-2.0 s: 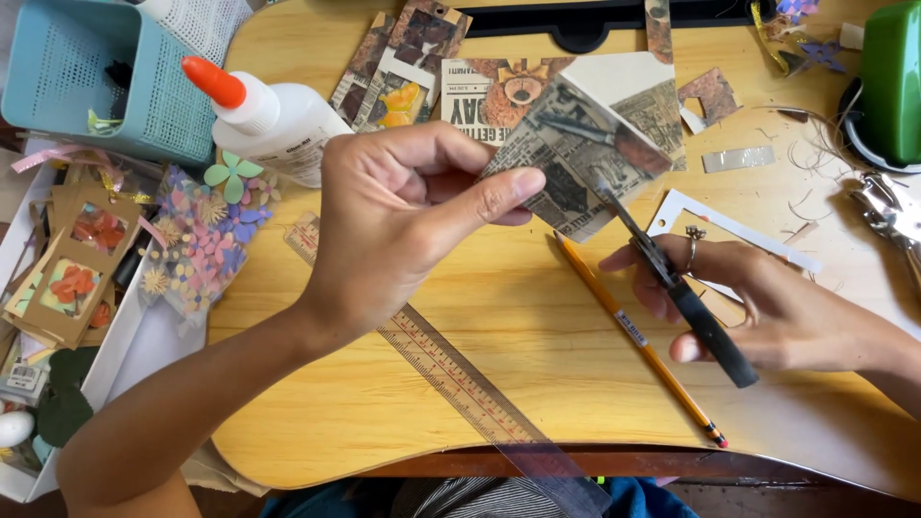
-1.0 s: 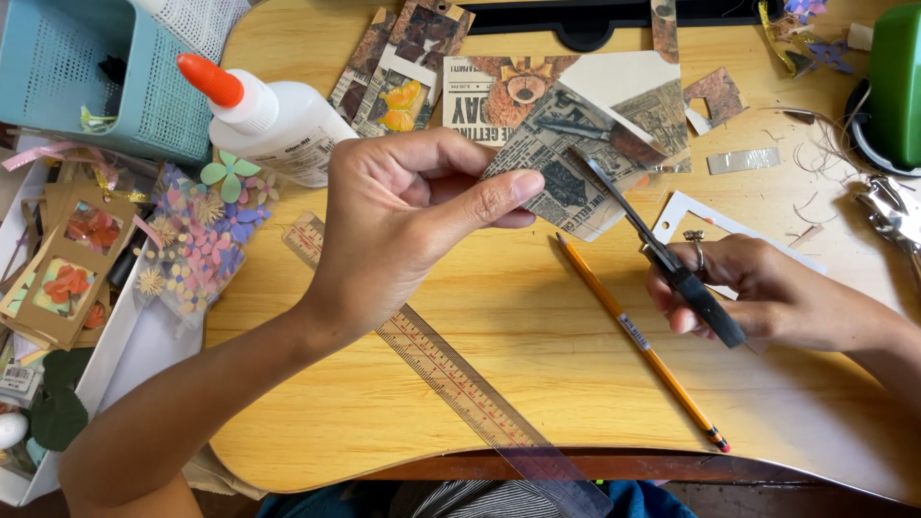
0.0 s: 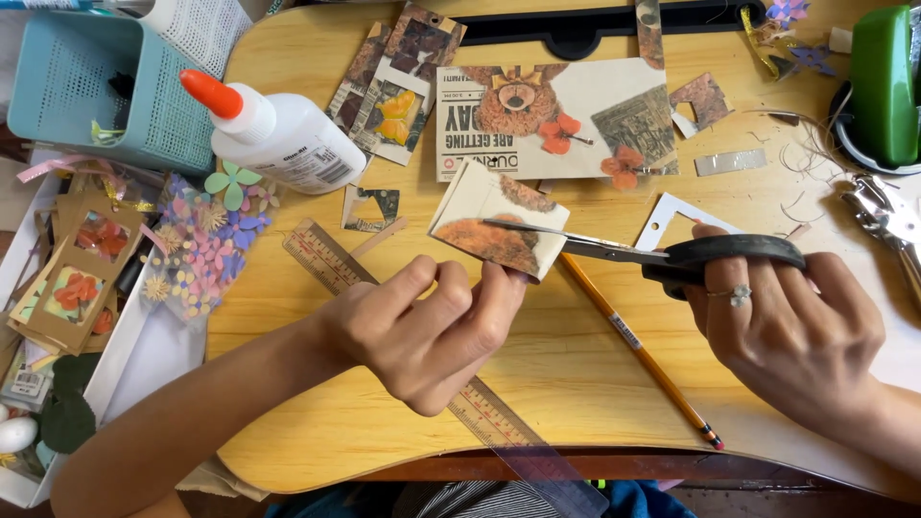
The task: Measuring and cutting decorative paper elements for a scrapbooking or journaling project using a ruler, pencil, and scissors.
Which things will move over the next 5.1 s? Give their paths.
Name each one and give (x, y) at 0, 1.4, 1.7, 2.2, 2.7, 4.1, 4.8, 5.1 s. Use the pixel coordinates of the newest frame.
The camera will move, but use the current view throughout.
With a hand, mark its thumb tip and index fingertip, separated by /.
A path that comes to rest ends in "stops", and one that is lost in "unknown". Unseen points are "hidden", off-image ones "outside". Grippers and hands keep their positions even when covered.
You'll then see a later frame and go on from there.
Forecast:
black-handled scissors: (640, 258) (663, 241) (869, 123) (633, 286) (624, 302) (646, 310) (627, 315) (625, 311)
newsprint and bear patterned paper piece: (501, 223) (593, 280) (560, 140) (586, 111) (597, 121) (590, 132) (639, 221) (645, 239)
left hand: (520, 280)/(498, 281) (588, 270)/(573, 274) (516, 164)/(505, 146) (539, 208)/(543, 146) (521, 193)/(521, 194) (497, 193)/(500, 184) (560, 255)/(566, 250) (569, 262)/(572, 258)
right hand: (696, 224)/(738, 296) (635, 294)/(641, 252) (815, 127)/(780, 66) (678, 383)/(574, 372) (672, 397)/(569, 364) (694, 401)/(595, 363) (628, 402)/(621, 370) (654, 410)/(595, 352)

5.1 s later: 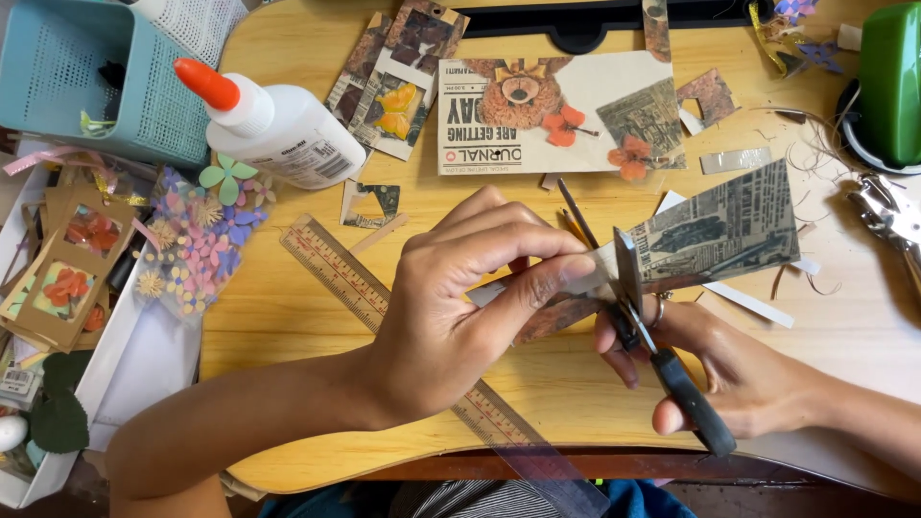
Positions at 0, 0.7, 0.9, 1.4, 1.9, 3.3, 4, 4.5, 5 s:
black-handled scissors: (633, 317) (631, 314) (632, 314) (639, 315) (636, 313) (702, 283) (663, 281) (677, 282) (670, 279)
newsprint and bear patterned paper piece: (662, 248) (661, 248) (660, 244) (668, 250) (664, 247) (658, 214) (617, 178) (590, 127) (579, 129)
left hand: (582, 270)/(585, 266) (584, 273)/(592, 272) (582, 273)/(589, 268) (587, 277)/(594, 276) (589, 274)/(595, 274) (668, 258)/(677, 273) (647, 250)/(635, 232) (612, 184)/(502, 234) (603, 192)/(525, 250)
right hand: (663, 420)/(600, 357) (656, 411)/(602, 361) (655, 412)/(609, 362) (664, 412)/(614, 353) (661, 402)/(609, 352) (758, 422)/(604, 379) (673, 388)/(593, 329) (742, 399)/(626, 354) (729, 392)/(634, 365)

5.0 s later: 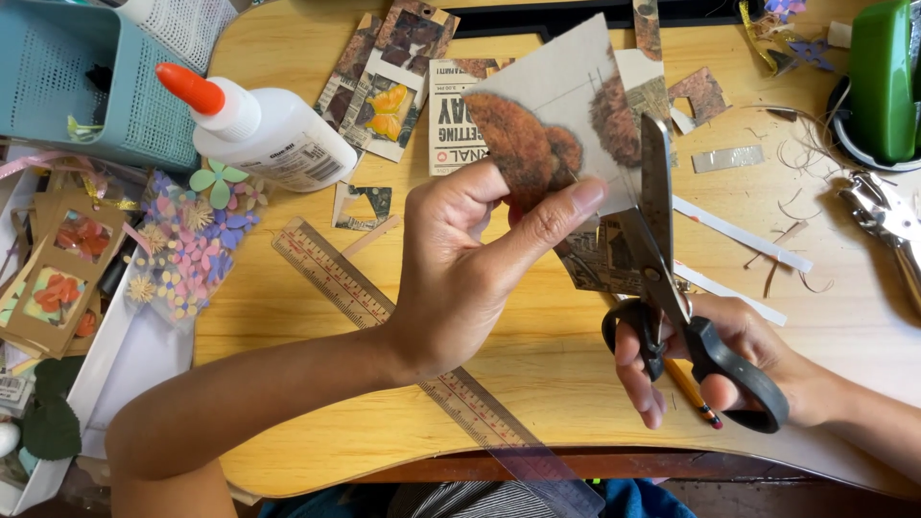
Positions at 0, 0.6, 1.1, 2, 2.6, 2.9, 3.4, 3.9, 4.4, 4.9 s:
newsprint and bear patterned paper piece: (564, 132) (564, 180) (561, 180) (533, 165) (539, 182) (542, 184) (542, 184) (574, 205) (567, 206) (580, 226)
left hand: (589, 195)/(512, 254) (609, 222)/(622, 226) (606, 222)/(615, 226) (594, 221)/(604, 192) (600, 242)/(593, 249) (603, 235)/(616, 209) (601, 231)/(524, 280) (593, 237)/(598, 231) (587, 233)/(590, 238) (595, 251)/(603, 259)
right hand: (716, 395)/(625, 367) (709, 396)/(621, 361) (706, 396)/(626, 363) (707, 389)/(649, 348) (690, 385)/(638, 341) (680, 382)/(635, 340) (669, 361)/(641, 342) (671, 388)/(626, 338) (662, 378)/(630, 340) (659, 380)/(625, 336)

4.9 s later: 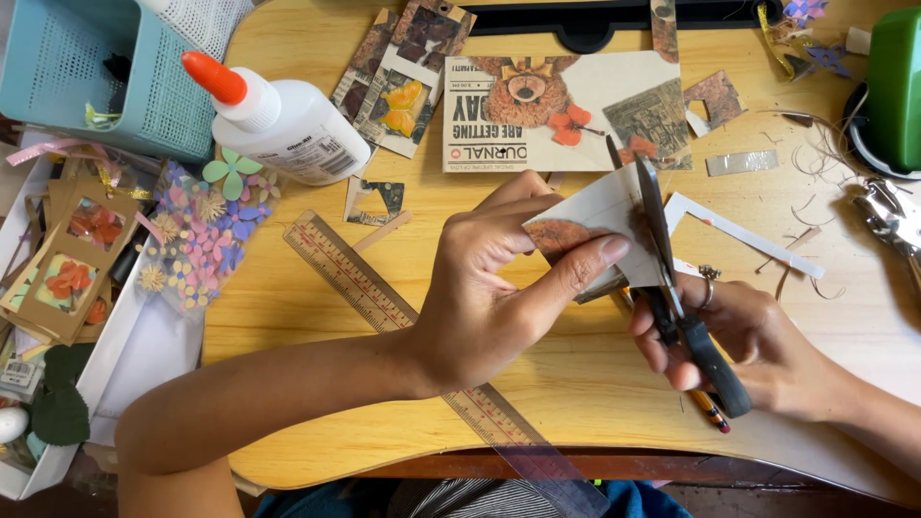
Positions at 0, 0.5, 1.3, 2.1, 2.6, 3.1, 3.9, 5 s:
black-handled scissors: (668, 283) (667, 281) (686, 285) (693, 286) (691, 278) (683, 277) (668, 292) (671, 310)
newsprint and bear patterned paper piece: (602, 223) (599, 223) (580, 164) (595, 192) (610, 210) (600, 180) (610, 175) (640, 265)
left hand: (616, 248)/(624, 256) (613, 246)/(621, 255) (588, 193)/(582, 189) (610, 226)/(579, 254) (626, 253)/(608, 247) (607, 238)/(597, 241) (600, 223)/(615, 209) (655, 291)/(639, 349)
right hand: (672, 380)/(638, 336) (667, 371)/(640, 339) (748, 394)/(658, 382) (751, 386)/(652, 352) (734, 380)/(636, 338) (725, 379)/(636, 338) (705, 392)/(618, 336) (654, 394)/(610, 308)

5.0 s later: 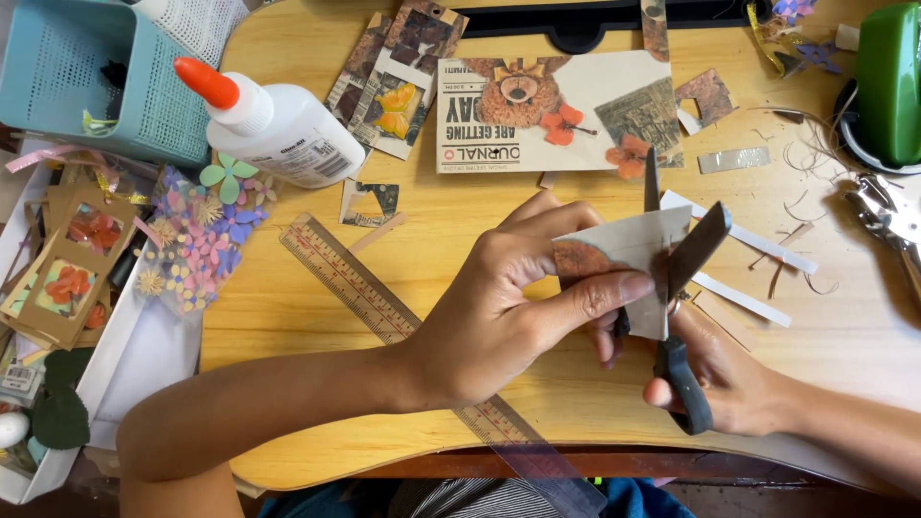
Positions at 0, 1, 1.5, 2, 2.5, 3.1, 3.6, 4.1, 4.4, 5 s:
black-handled scissors: (666, 305) (664, 301) (671, 300) (666, 299) (673, 296) (663, 291) (657, 291) (653, 289) (654, 288) (660, 285)
newsprint and bear patterned paper piece: (629, 259) (630, 268) (628, 247) (555, 146) (593, 229) stops
left hand: (644, 283)/(630, 342) (644, 288)/(629, 313) (631, 290)/(626, 271) (568, 197)/(498, 209) (587, 267)/(559, 315) (582, 264)/(544, 322) (582, 261)/(544, 318) (581, 262)/(544, 318) (583, 261)/(544, 318) (590, 264)/(559, 304)
right hand: (649, 389)/(606, 305) (637, 376)/(614, 343) (686, 404)/(606, 340) (697, 394)/(630, 348) (714, 397)/(646, 356) (691, 391)/(640, 347) (671, 382)/(639, 342) (671, 375)/(642, 345) (675, 365)/(645, 345) (679, 379)/(653, 346)

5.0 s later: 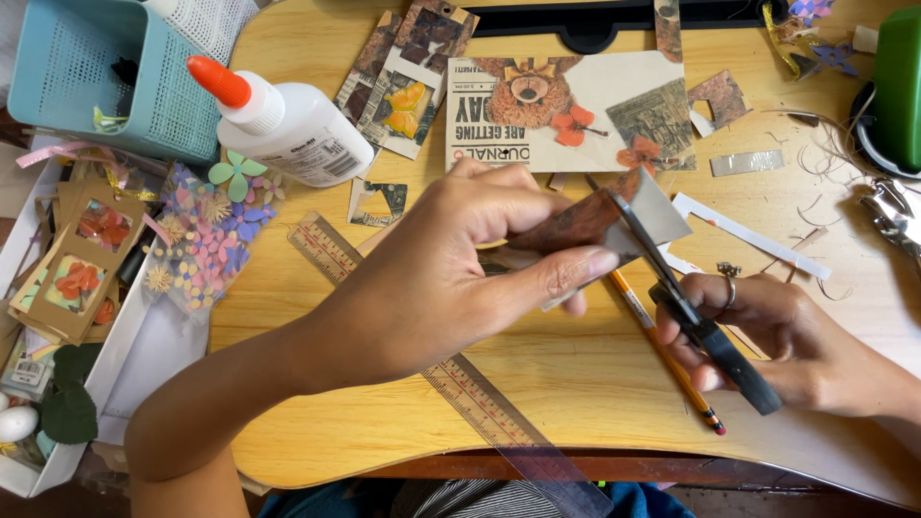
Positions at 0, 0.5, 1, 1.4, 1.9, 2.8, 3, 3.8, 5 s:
black-handled scissors: (672, 288) (667, 292) (662, 288) (667, 294) (666, 292) (689, 267) (673, 278) (668, 304) (664, 286)
newsprint and bear patterned paper piece: (604, 227) (610, 252) (608, 250) (620, 274) (619, 265) (552, 129) (514, 82) (611, 111) (631, 111)
left hand: (606, 266)/(573, 306) (594, 250)/(602, 261) (595, 248)/(529, 288) (614, 270)/(620, 293) (616, 273)/(628, 280) (616, 183)/(615, 204) (557, 142)/(560, 130) (616, 191)/(635, 148) (623, 195)/(631, 155)
right hand: (690, 383)/(664, 349) (680, 382)/(658, 353) (680, 368)/(664, 350) (677, 381)/(656, 351) (673, 376)/(657, 349) (737, 375)/(631, 360) (739, 379)/(632, 365) (698, 404)/(621, 376) (677, 391)/(626, 353)

